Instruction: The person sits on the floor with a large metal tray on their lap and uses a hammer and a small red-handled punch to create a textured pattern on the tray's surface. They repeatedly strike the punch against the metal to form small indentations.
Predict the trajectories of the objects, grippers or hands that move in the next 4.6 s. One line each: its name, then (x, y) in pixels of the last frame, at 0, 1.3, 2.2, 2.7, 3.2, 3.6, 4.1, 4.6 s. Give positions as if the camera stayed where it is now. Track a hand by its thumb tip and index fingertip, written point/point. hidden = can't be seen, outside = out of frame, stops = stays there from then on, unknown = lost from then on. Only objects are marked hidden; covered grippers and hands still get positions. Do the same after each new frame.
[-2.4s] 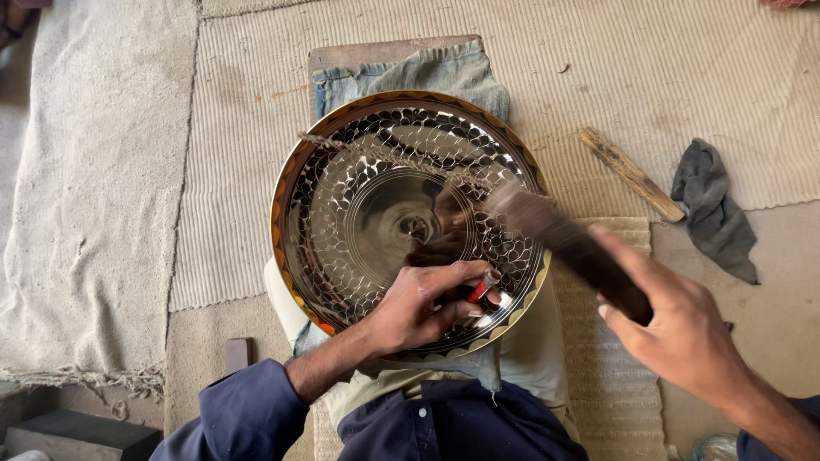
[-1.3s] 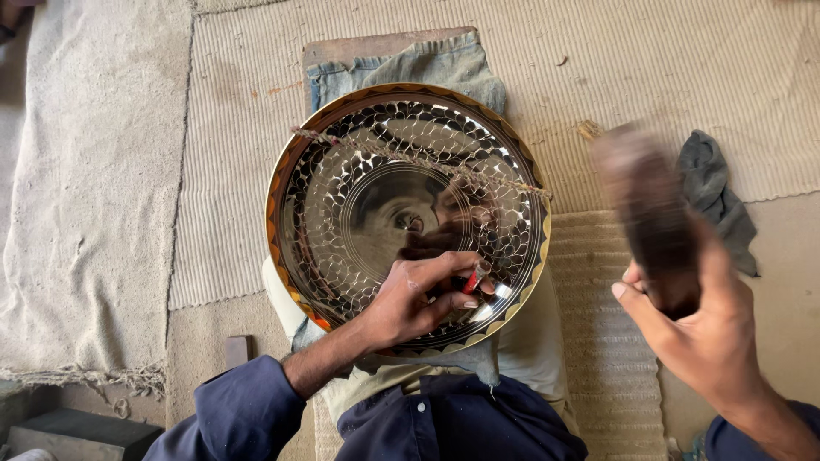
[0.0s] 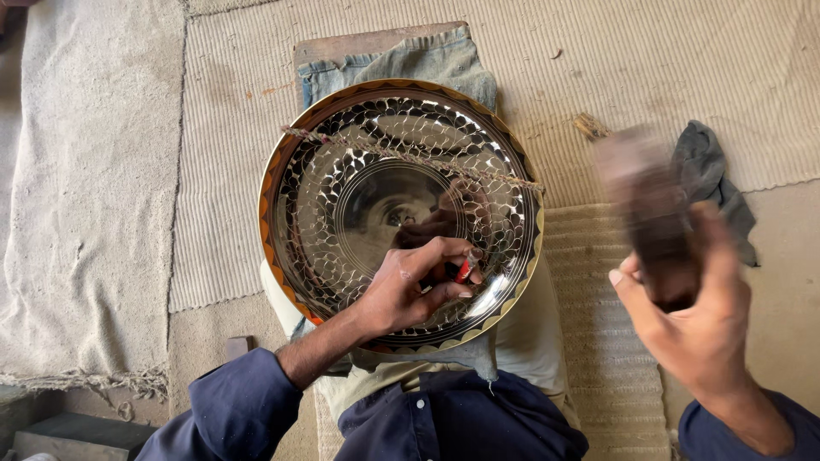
dark wooden mallet stick: (651, 224) (582, 225) (585, 279) (581, 253) (746, 265) (570, 270) (559, 238) (626, 213)
right hand: (626, 274)/(690, 204) (595, 285)/(614, 215) (618, 296)/(569, 243) (612, 285)/(629, 230) (639, 277)/(702, 252) (594, 279)/(555, 233) (591, 282)/(603, 208) (592, 280)/(621, 203)

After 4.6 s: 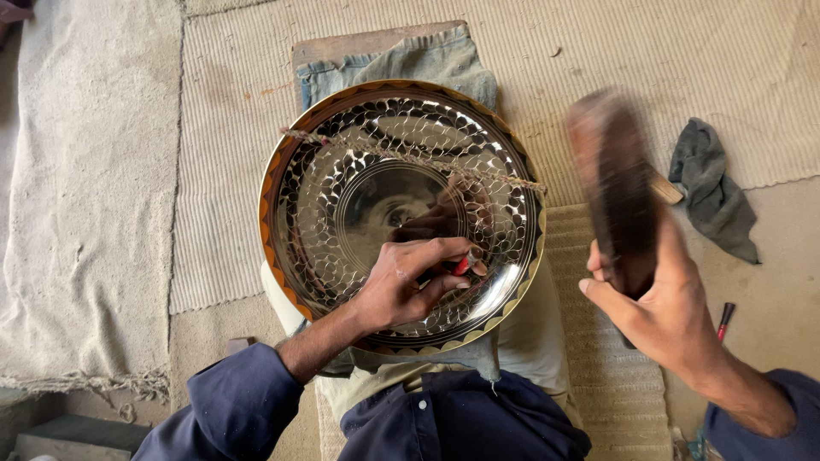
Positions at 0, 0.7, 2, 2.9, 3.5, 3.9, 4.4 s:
dark wooden mallet stick: (621, 211) (620, 211) (565, 272) (645, 263) (560, 225) (538, 237) (547, 274)
left hand: (462, 286)/(467, 246) (462, 289)/(469, 249) (460, 288)/(468, 262) (451, 287)/(451, 251) (448, 285)/(451, 254) (447, 287)/(453, 256) (454, 292)/(462, 268)
right hand: (589, 279)/(616, 202) (585, 274)/(614, 216) (594, 283)/(572, 236) (572, 310)/(621, 278) (569, 286)/(573, 222) (577, 293)/(565, 231) (590, 297)/(570, 240)

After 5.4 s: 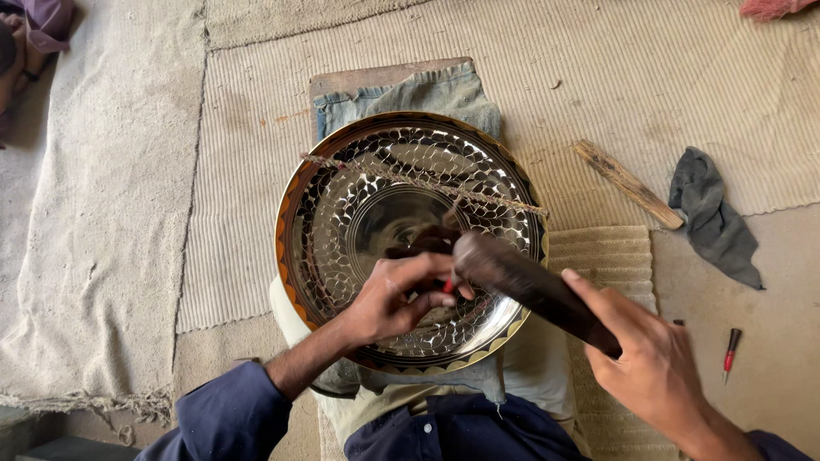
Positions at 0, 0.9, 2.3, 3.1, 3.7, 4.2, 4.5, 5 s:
dark wooden mallet stick: (545, 295) (558, 289) (575, 298) (574, 281) (590, 220) (551, 256) (554, 259) (582, 283)
right hand: (586, 332)/(576, 269) (586, 309)/(569, 249) (598, 314)/(583, 250) (596, 287)/(578, 239) (587, 285)/(579, 226) (582, 278)/(585, 218) (599, 284)/(570, 226) (601, 293)/(585, 235)

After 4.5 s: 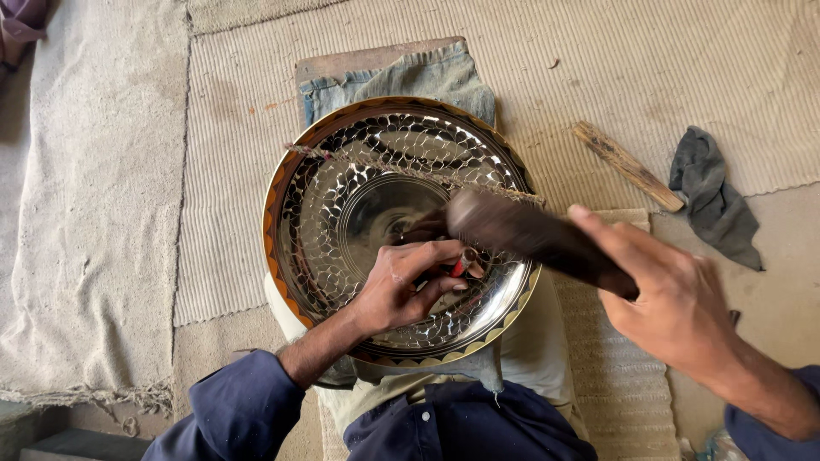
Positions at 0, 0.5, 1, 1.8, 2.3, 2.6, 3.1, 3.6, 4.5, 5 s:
dark wooden mallet stick: (557, 246) (586, 270) (557, 251) (575, 231) (526, 216) (524, 187) (566, 239) (532, 220) (577, 257) (562, 215)
small red-handled punch: (460, 268) (456, 272) (444, 253) (438, 256) (442, 250) (445, 251) (446, 258) (448, 255) stops
left hand: (459, 285)/(460, 251) (459, 287)/(456, 267) (452, 270)/(448, 239) (448, 264)/(435, 237) (450, 264)/(442, 234) (453, 267)/(447, 236) (456, 270)/(452, 245) (458, 270)/(454, 237) (460, 274)/(458, 249) (456, 277)/(456, 245)
right hand: (603, 270)/(574, 211) (605, 279)/(589, 221) (609, 289)/(583, 221) (580, 223)/(544, 191) (584, 225)/(546, 184) (574, 230)/(553, 180) (586, 237)/(548, 194) (591, 245)/(564, 196) (606, 264)/(573, 209) (602, 261)/(578, 209)

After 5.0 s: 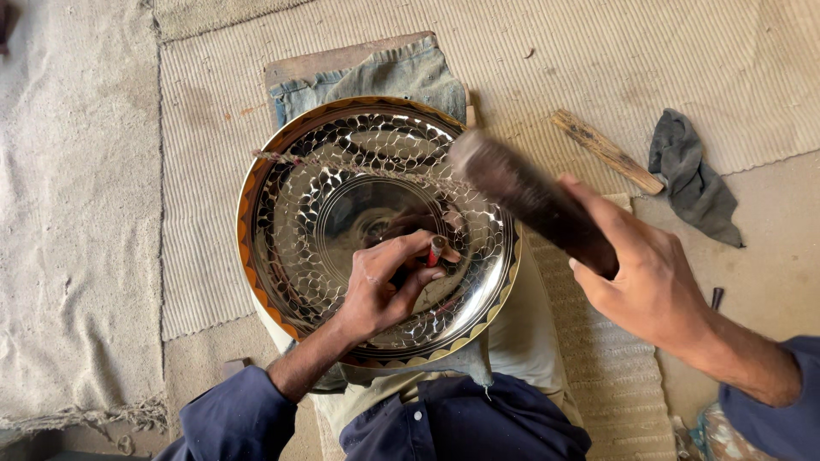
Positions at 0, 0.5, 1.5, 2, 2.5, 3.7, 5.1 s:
dark wooden mallet stick: (538, 205) (556, 243) (549, 244) (546, 245) (580, 265) (617, 275) (572, 220)
small red-handled punch: (433, 255) (432, 261) (434, 265) (433, 267) hidden (457, 291) (463, 286)
left hand: (438, 273)/(435, 241) (440, 275)/(440, 250) (439, 276)/(437, 259) (440, 280)/(435, 259) (420, 332)/(420, 300) (461, 312)/(464, 271) (464, 310)/(467, 267)
right hand: (580, 248)/(553, 199) (580, 237)/(540, 202) (562, 243)/(545, 195) (566, 250)/(550, 196) (545, 295)/(563, 279) (577, 333)/(605, 299) (597, 299)/(576, 234)

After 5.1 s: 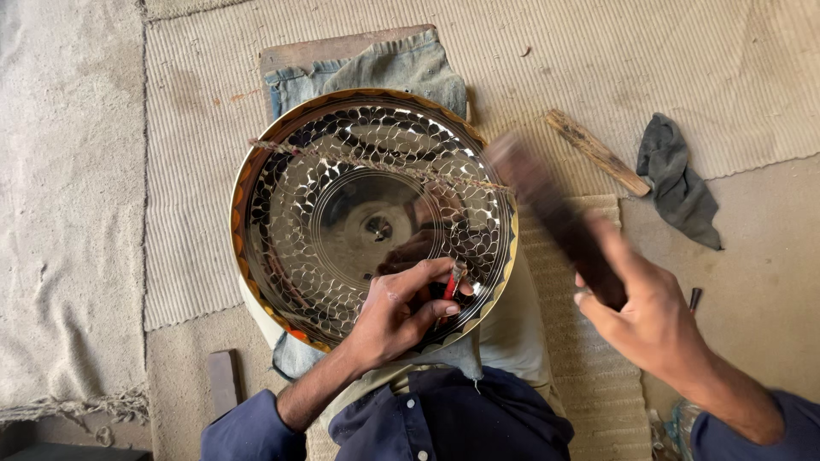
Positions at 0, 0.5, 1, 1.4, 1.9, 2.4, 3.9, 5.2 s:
dark wooden mallet stick: (559, 220) (549, 240) (541, 221) (550, 211) (566, 201) (532, 241) (567, 209) (540, 227)
right hand: (579, 298)/(562, 234) (572, 290)/(594, 213) (577, 286)/(550, 225) (569, 281)/(563, 201) (573, 282)/(559, 211) (578, 286)/(554, 220) (583, 283)/(573, 204) (589, 278)/(569, 203)

